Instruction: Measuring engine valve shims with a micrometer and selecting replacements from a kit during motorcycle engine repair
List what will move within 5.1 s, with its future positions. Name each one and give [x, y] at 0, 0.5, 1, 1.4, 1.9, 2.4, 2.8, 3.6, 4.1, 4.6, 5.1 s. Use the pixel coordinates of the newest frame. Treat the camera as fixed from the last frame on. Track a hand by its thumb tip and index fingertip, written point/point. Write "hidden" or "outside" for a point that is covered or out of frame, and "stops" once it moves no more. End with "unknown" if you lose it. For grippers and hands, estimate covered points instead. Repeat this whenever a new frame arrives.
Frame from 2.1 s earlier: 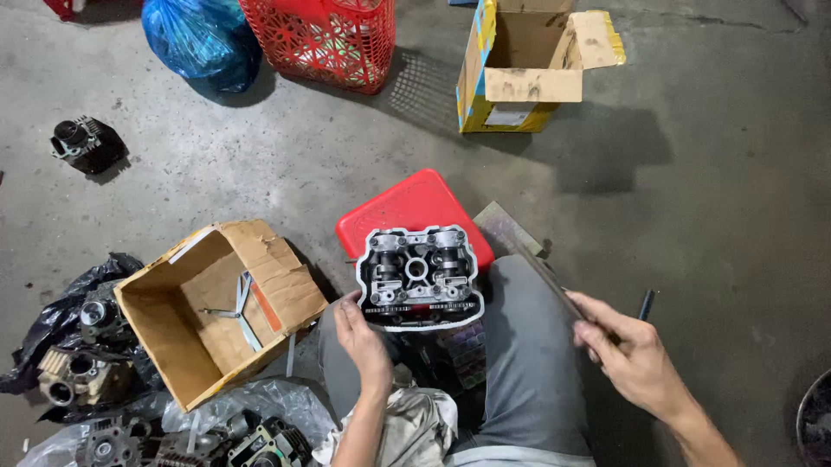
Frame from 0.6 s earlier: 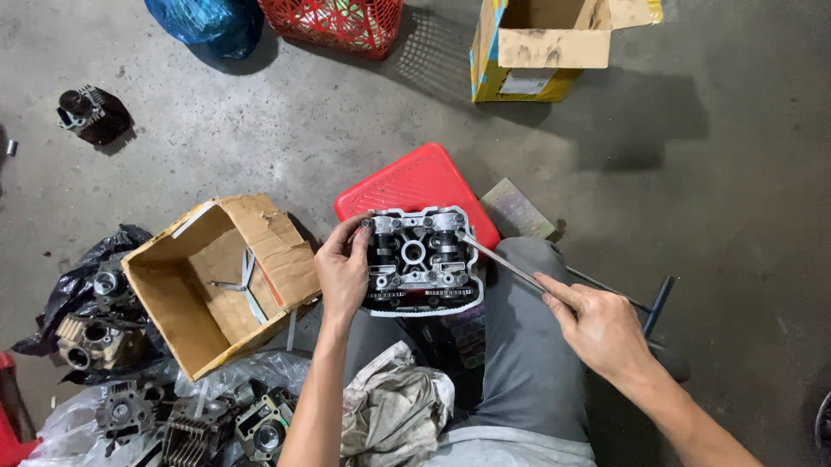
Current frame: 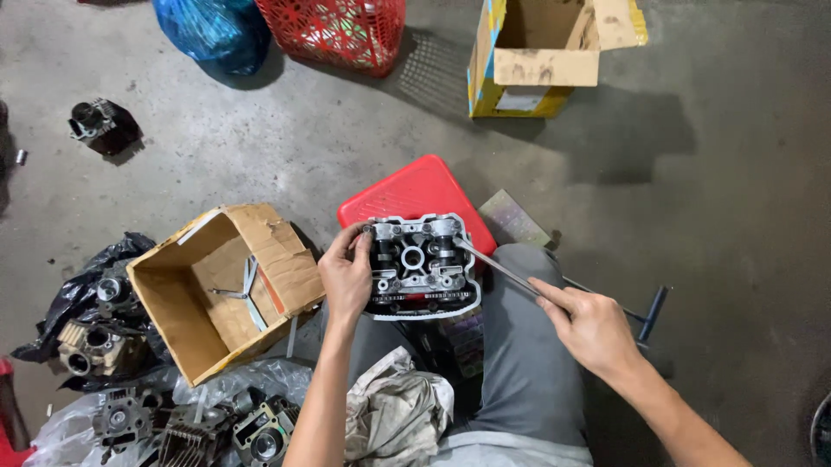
long flathead screwdriver: [530, 288] [483, 278] [291, 349] [292, 335] [294, 331] [283, 372] [360, 337] [512, 270] [510, 272] [532, 279] [347, 344]
silver twin-cam cylinder head: [417, 267] [409, 271] [409, 271] [402, 264] [410, 260] [396, 269] [396, 269] [407, 266] [408, 264] [406, 263] [401, 266]
left hand: [368, 237]/[370, 225] [421, 411]/[424, 351] [261, 410]/[250, 386] [262, 394]/[252, 368] [264, 392]/[255, 368] [244, 439]/[235, 406] [400, 339]/[398, 318] [392, 236]/[393, 221] [391, 233]/[393, 220] [379, 241]/[365, 198] [319, 421]/[308, 384]
right hand: [544, 302]/[530, 283] [459, 335]/[450, 324] [429, 214]/[427, 203] [459, 200]/[450, 200] [469, 211]/[470, 220] [501, 217]/[496, 202] [520, 322]/[516, 273] [530, 280]/[511, 265] [524, 279]/[507, 265] [549, 298]/[534, 271] [403, 321]/[390, 312]

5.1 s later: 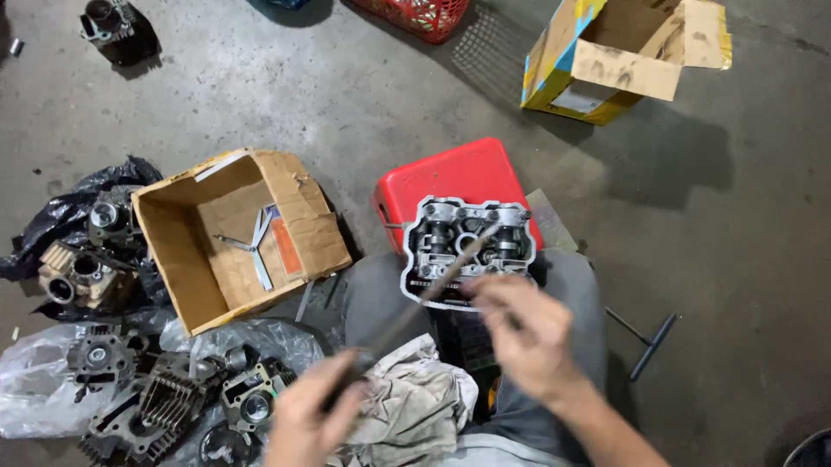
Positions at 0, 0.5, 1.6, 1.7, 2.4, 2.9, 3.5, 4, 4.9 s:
long flathead screwdriver: [403, 319] [331, 294] [338, 296] [323, 313] [596, 283] [580, 283] [572, 282] [566, 274] [586, 267]
left hand: [366, 393]/[359, 353] [289, 342]/[286, 307] [301, 346]/[295, 314] [285, 366]/[281, 332] [425, 217]/[437, 192] [414, 215]/[432, 198] [419, 213]/[435, 198] [416, 216]/[432, 198] [408, 200]/[407, 189]
right hand: [484, 307]/[476, 296] [551, 260]/[555, 240] [533, 272]/[537, 254] [545, 270]/[543, 254] [610, 317]/[608, 286] [596, 298]/[579, 277] [589, 294]/[572, 277] [582, 291]/[568, 272] [594, 293]/[570, 272]

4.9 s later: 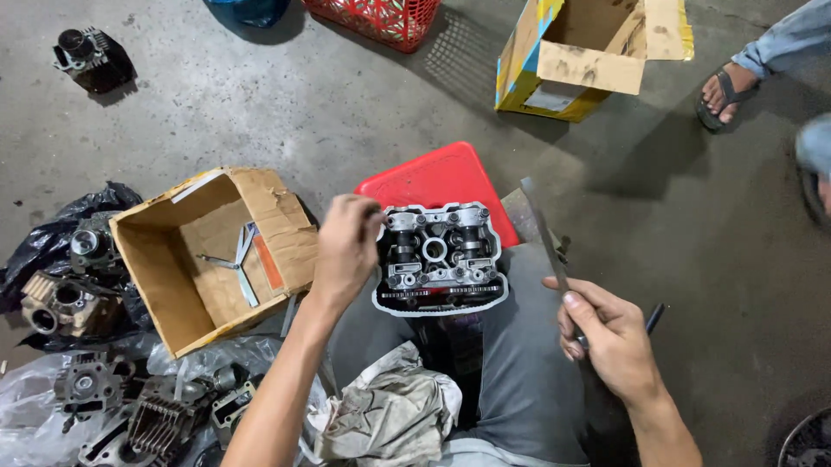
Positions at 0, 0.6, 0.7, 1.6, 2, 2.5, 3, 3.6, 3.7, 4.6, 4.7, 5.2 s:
long flathead screwdriver: [560, 275] [567, 293] [566, 295] [569, 311] [566, 297] [586, 320] [375, 336] [311, 338] [313, 333] [318, 329] [319, 329] [313, 372]
bunch of small dark bolts: hidden hidden hidden hidden [350, 153] [277, 234] [231, 284] stops
left hand: [379, 217]/[377, 206] [412, 198]/[424, 192] [450, 211]/[441, 193] [491, 233]/[485, 219] [334, 163]/[336, 146] [216, 281]/[204, 258] [343, 439]/[343, 407] [276, 408]/[270, 372] [277, 406]/[269, 367] [281, 396]/[275, 360] [281, 395]/[276, 358] [272, 447]/[270, 412]
right hand: [569, 300]/[545, 281] [557, 302]/[544, 297] [557, 302]/[543, 298] [562, 306]/[545, 305] [555, 290]/[542, 293] [588, 305]/[561, 311] [357, 350]/[339, 348] [527, 245]/[520, 221] [516, 249]/[509, 232] [512, 259]/[501, 244] [511, 260]/[502, 245] [545, 275]/[563, 245]

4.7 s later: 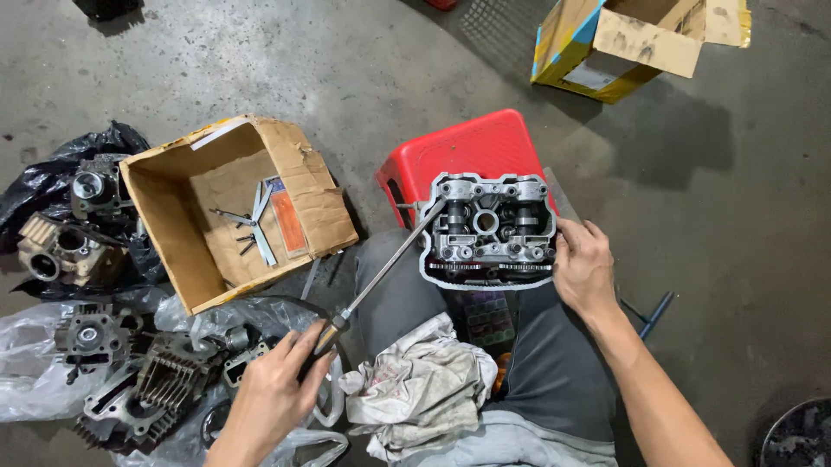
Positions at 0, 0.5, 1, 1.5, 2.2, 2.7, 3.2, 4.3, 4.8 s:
long flathead screwdriver: [364, 294] [359, 338] [669, 280] [611, 275] [604, 271] [602, 271] [652, 294] [361, 300] [359, 297]
silver twin-cam cylinder head: [488, 232] [488, 236] [488, 236] [487, 233] [493, 234] [493, 235] [524, 233] [485, 236] [483, 234]
left hand: [325, 358]/[320, 322] [318, 410]/[317, 374] [478, 234]/[503, 198] [477, 201]/[475, 188] [481, 203]/[489, 186] [478, 203]/[485, 187] [498, 303]/[498, 272] [324, 379]/[313, 348] [322, 373]/[313, 339]
right hand: [562, 238]/[553, 222] [605, 255]/[628, 226] [671, 326]/[668, 287] [637, 311]/[618, 273] [627, 293]/[604, 266] [623, 292]/[603, 266] [649, 329]/[629, 311] [561, 245]/[557, 228] [560, 243]/[556, 228]

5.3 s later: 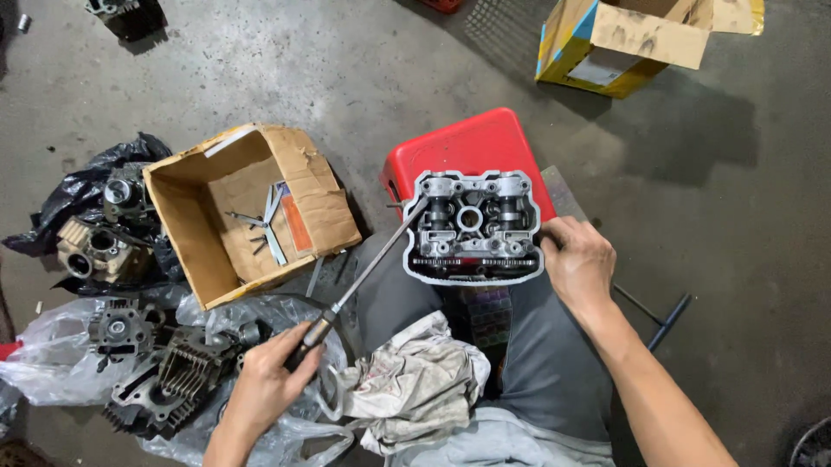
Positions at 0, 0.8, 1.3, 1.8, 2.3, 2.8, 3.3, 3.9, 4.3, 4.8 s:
long flathead screwdriver: [353, 287] [633, 289] [593, 268] [589, 264] [591, 264] [548, 265] [353, 294] [356, 291] [356, 292] [505, 316]
silver twin-cam cylinder head: [473, 230] [487, 238] [478, 229] [473, 226] [473, 226] [493, 230] [475, 224] [473, 225] [471, 224] [491, 228]
left hand: [316, 354]/[309, 328] [540, 382]/[552, 371] [476, 195]/[469, 184] [472, 192]/[468, 184] [477, 192]/[473, 184] [486, 368]/[473, 321] [315, 375]/[305, 343] [318, 365]/[311, 339] [320, 363]/[308, 337] [440, 398]/[440, 353]
right hand: [549, 238]/[543, 230] [597, 333]/[615, 282] [618, 305]/[597, 268] [610, 289]/[586, 257] [611, 293]/[589, 261] [529, 286]/[516, 280] [550, 248]/[549, 224] [543, 249]/[538, 236] [541, 247]/[537, 235] [529, 366]/[537, 291]

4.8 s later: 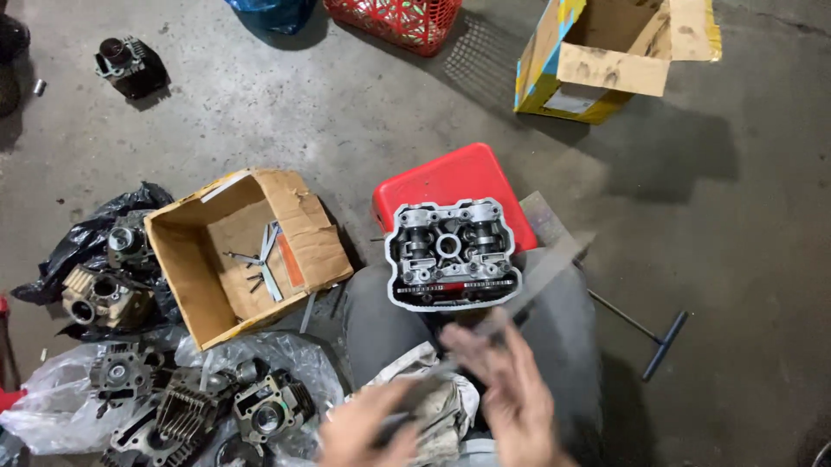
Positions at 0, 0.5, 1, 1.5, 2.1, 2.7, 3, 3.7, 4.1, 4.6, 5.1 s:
long flathead screwdriver: [474, 340] [566, 288] [561, 283] [586, 277] [600, 341] hidden hidden hidden hidden hidden hidden
silver twin-cam cylinder head: [452, 256] [454, 250] [452, 248] [451, 247] [470, 245] [453, 248] [452, 248] [445, 243] stops
left hand: [417, 426]/[415, 380] [449, 219]/[450, 203] [449, 215]/[447, 202] [445, 213]/[443, 204] [437, 219]/[430, 184] [418, 226]/[416, 201] stops
right hand: [491, 389]/[501, 314] [592, 328]/[574, 286] [588, 306]/[563, 280] [609, 307]/[591, 279] [601, 356]/[601, 351] [483, 220]/[482, 191] [477, 218]/[476, 194] stops

